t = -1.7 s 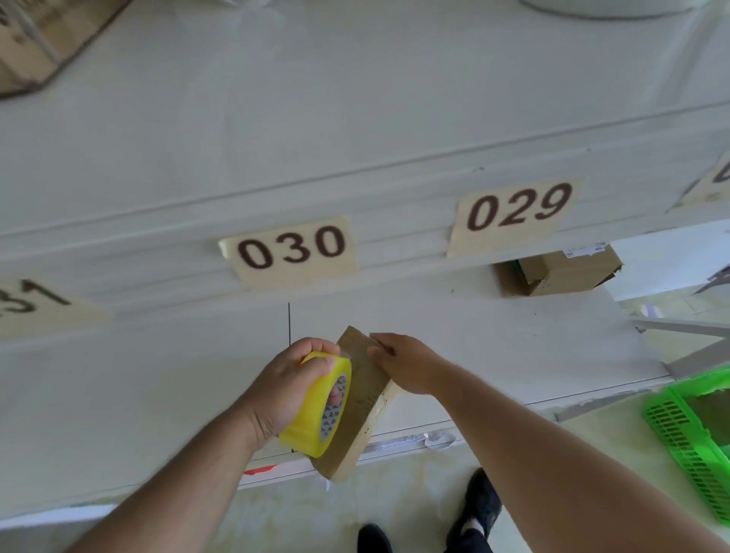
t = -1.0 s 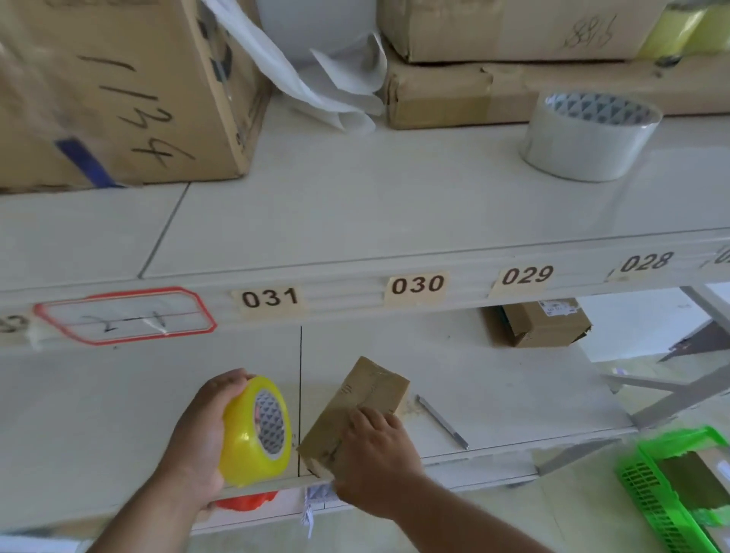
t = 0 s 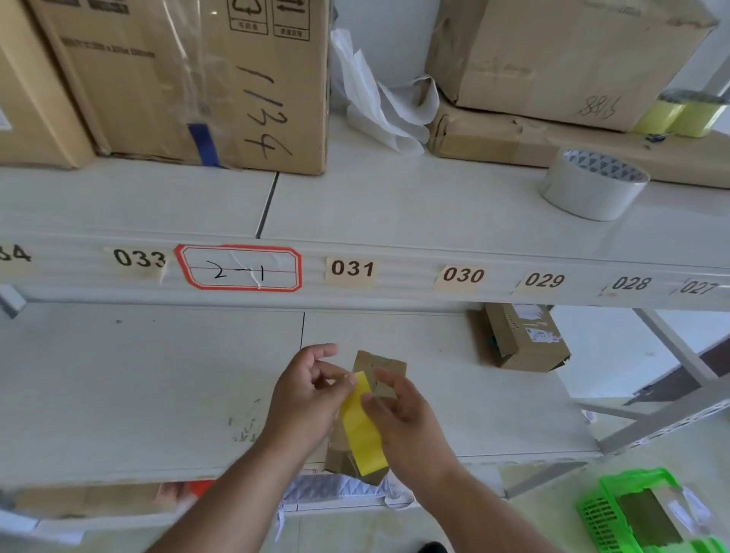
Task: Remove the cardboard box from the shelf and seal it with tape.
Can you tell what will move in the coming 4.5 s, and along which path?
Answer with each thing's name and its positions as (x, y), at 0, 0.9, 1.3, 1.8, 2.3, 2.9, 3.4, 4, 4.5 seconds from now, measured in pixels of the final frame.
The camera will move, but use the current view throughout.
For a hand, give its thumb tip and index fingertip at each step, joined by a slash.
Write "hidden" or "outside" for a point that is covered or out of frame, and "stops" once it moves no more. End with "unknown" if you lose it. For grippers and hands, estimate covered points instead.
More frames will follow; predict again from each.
yellow tape roll: (363, 424) (378, 447) (377, 436) (377, 440) (379, 452) (375, 441) (367, 424) (280, 416) (256, 417)
left hand: (352, 376)/(341, 350) (353, 371)/(338, 341) (361, 376)/(363, 346) (370, 374)/(366, 357) (367, 380)/(365, 394) (363, 378)/(373, 378) (356, 382)/(395, 416) (301, 419)/(282, 443) (304, 409)/(292, 412)
right hand: (366, 393)/(371, 372) (375, 413)/(368, 404) (367, 398)/(358, 384) (366, 404)/(356, 390) (372, 422)/(360, 402) (375, 426)/(369, 385) (367, 433)/(365, 385) (392, 406)/(390, 437) (382, 433)/(386, 437)

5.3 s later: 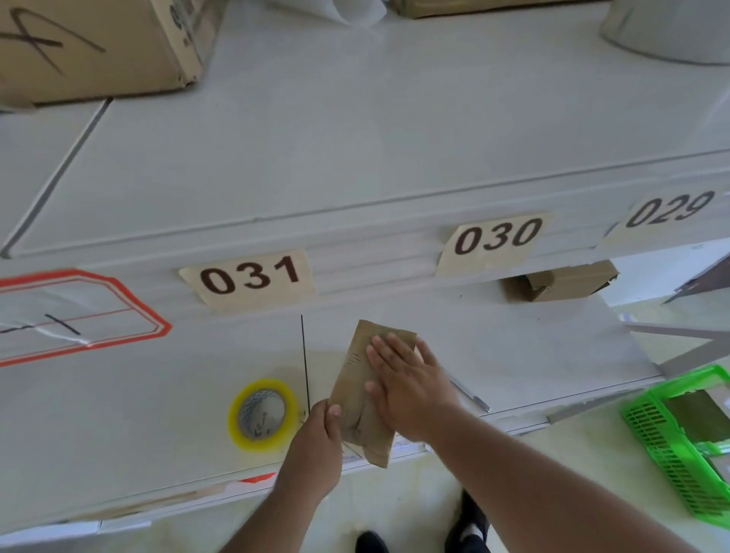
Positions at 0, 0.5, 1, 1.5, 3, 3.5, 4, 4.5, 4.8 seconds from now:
small cardboard box with intact shipping label: (372, 391) (368, 396) (368, 387) (364, 399) (369, 395) (380, 375) (377, 375) (378, 383) (391, 390)
left hand: (335, 400)/(344, 406) (325, 407)/(333, 433) (315, 387)/(340, 400) (336, 383)/(343, 384) (346, 397)/(347, 409) (339, 403)/(354, 395) (345, 370)/(356, 372) (346, 382)/(360, 389) (413, 454)/(375, 379)
right hand: (370, 378)/(372, 343) (401, 330)/(393, 347) (352, 454)/(338, 432) (358, 364)/(368, 325) (360, 350)/(371, 315) (386, 353)/(377, 345) (361, 394)/(363, 358) (362, 370)/(410, 334) (370, 391)/(446, 350)

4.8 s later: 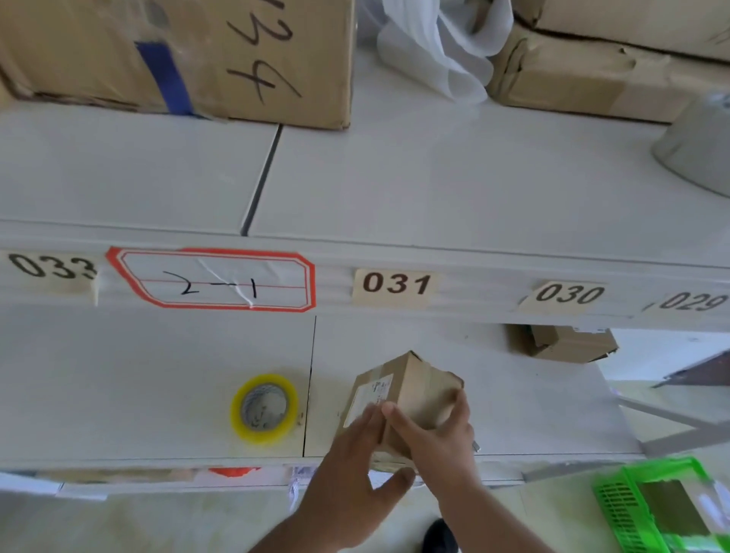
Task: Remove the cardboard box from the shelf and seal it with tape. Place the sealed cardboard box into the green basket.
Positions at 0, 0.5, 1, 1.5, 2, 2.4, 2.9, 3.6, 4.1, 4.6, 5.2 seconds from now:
small cardboard box with intact shipping label: (401, 408) (384, 405) (411, 417) (576, 459) outside outside outside outside outside outside outside
left hand: (413, 471)/(389, 395) (350, 382)/(354, 394) (398, 439)/(346, 345) (552, 464)/(514, 435) outside outside outside outside outside outside/(729, 549) outside
right hand: (384, 405)/(454, 384) (431, 425)/(437, 377) (466, 428)/(454, 429) (659, 515)/(616, 481) outside outside outside outside outside outside outside

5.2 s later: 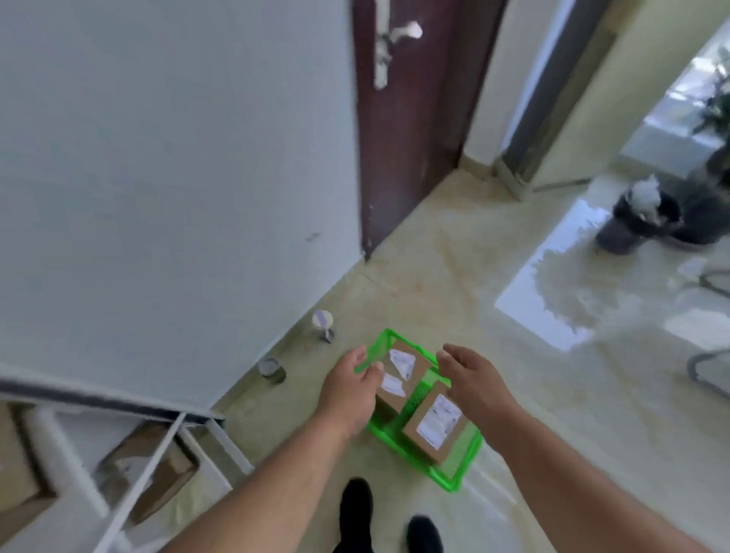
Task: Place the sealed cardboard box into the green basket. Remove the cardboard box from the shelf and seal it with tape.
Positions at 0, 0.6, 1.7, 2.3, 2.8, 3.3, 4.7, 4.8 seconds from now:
small cardboard box with torn label: (146, 470) (146, 470) (146, 470) outside outside outside outside outside
left hand: (376, 365)/(364, 348) outside outside outside outside outside outside outside
right hand: (436, 351)/(437, 346) outside outside outside outside outside outside outside

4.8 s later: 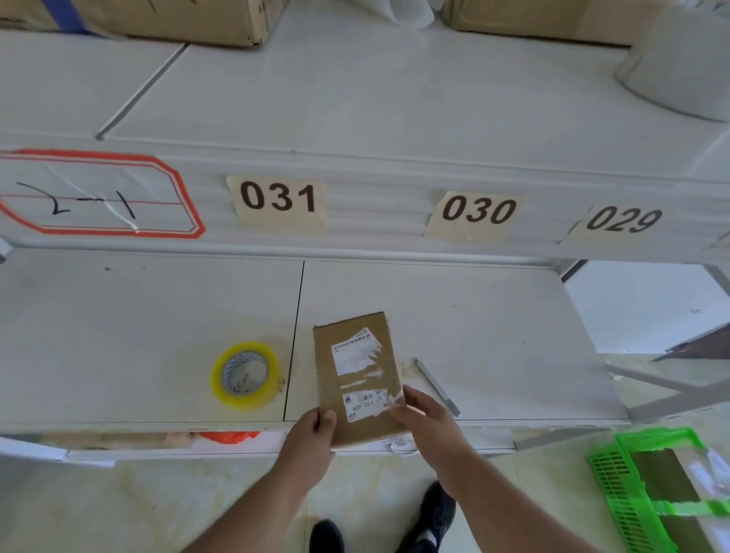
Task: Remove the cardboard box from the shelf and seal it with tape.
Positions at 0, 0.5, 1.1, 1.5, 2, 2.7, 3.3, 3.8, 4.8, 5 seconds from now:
yellow tape roll: (245, 374) (245, 374) (245, 374) (245, 374) (245, 373) (295, 362) (338, 383) (358, 382) (432, 391) (451, 363)
small cardboard box with torn label: (359, 379) (369, 361) (368, 365) (356, 362) (351, 366) stops
left hand: (329, 410)/(338, 411) (354, 393)/(329, 360) (350, 380)/(339, 334) (344, 365)/(340, 358) (271, 388)/(260, 375) (287, 362)/(292, 371) (305, 368)/(308, 356) (313, 368)/(321, 379) (280, 341)/(292, 351) (286, 339)/(296, 357)
right hand: (393, 408)/(388, 392) (399, 344)/(401, 347) (411, 325)/(403, 358) (383, 360)/(382, 362) (426, 378)/(431, 401) (283, 390)/(290, 361) (342, 416)/(330, 379) (358, 395)/(355, 376) (394, 380)/(447, 372) (420, 353)/(468, 341)

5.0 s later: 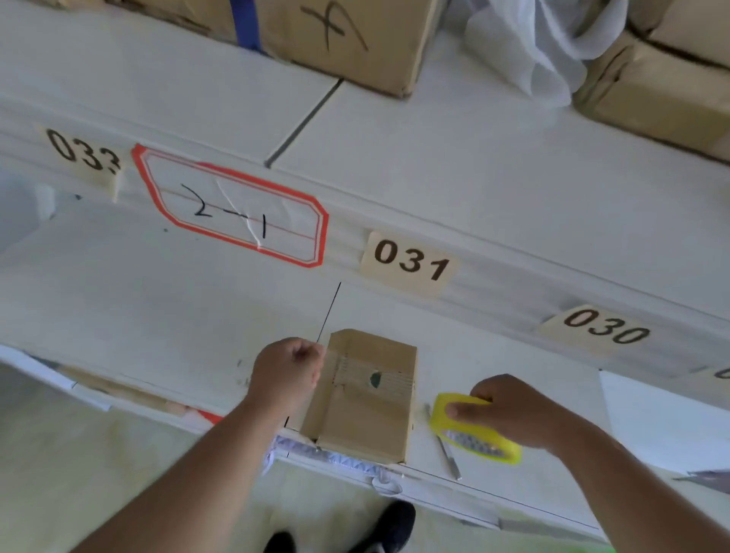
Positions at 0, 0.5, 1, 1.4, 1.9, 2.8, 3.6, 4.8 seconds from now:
yellow tape roll: (473, 430) (481, 417) (472, 413) (451, 417) (449, 416) (397, 398) (378, 384) (407, 417)
small cardboard box with torn label: (364, 395) (364, 395) (364, 395) (370, 396) (375, 395) (346, 396) (333, 394) (342, 388)
left hand: (317, 352)/(321, 373) (307, 354)/(310, 366) (314, 361)/(319, 372) (326, 369)/(329, 375) (359, 378)/(361, 380) (315, 360)/(310, 354) (322, 389)/(318, 344) (364, 408)/(323, 348)
right hand: (447, 411)/(498, 413) (432, 374)/(480, 396) (426, 376)/(458, 386) (411, 380)/(441, 395) (413, 380)/(439, 395) (368, 368)/(398, 389) (355, 351)/(366, 353) (376, 385)/(399, 390)

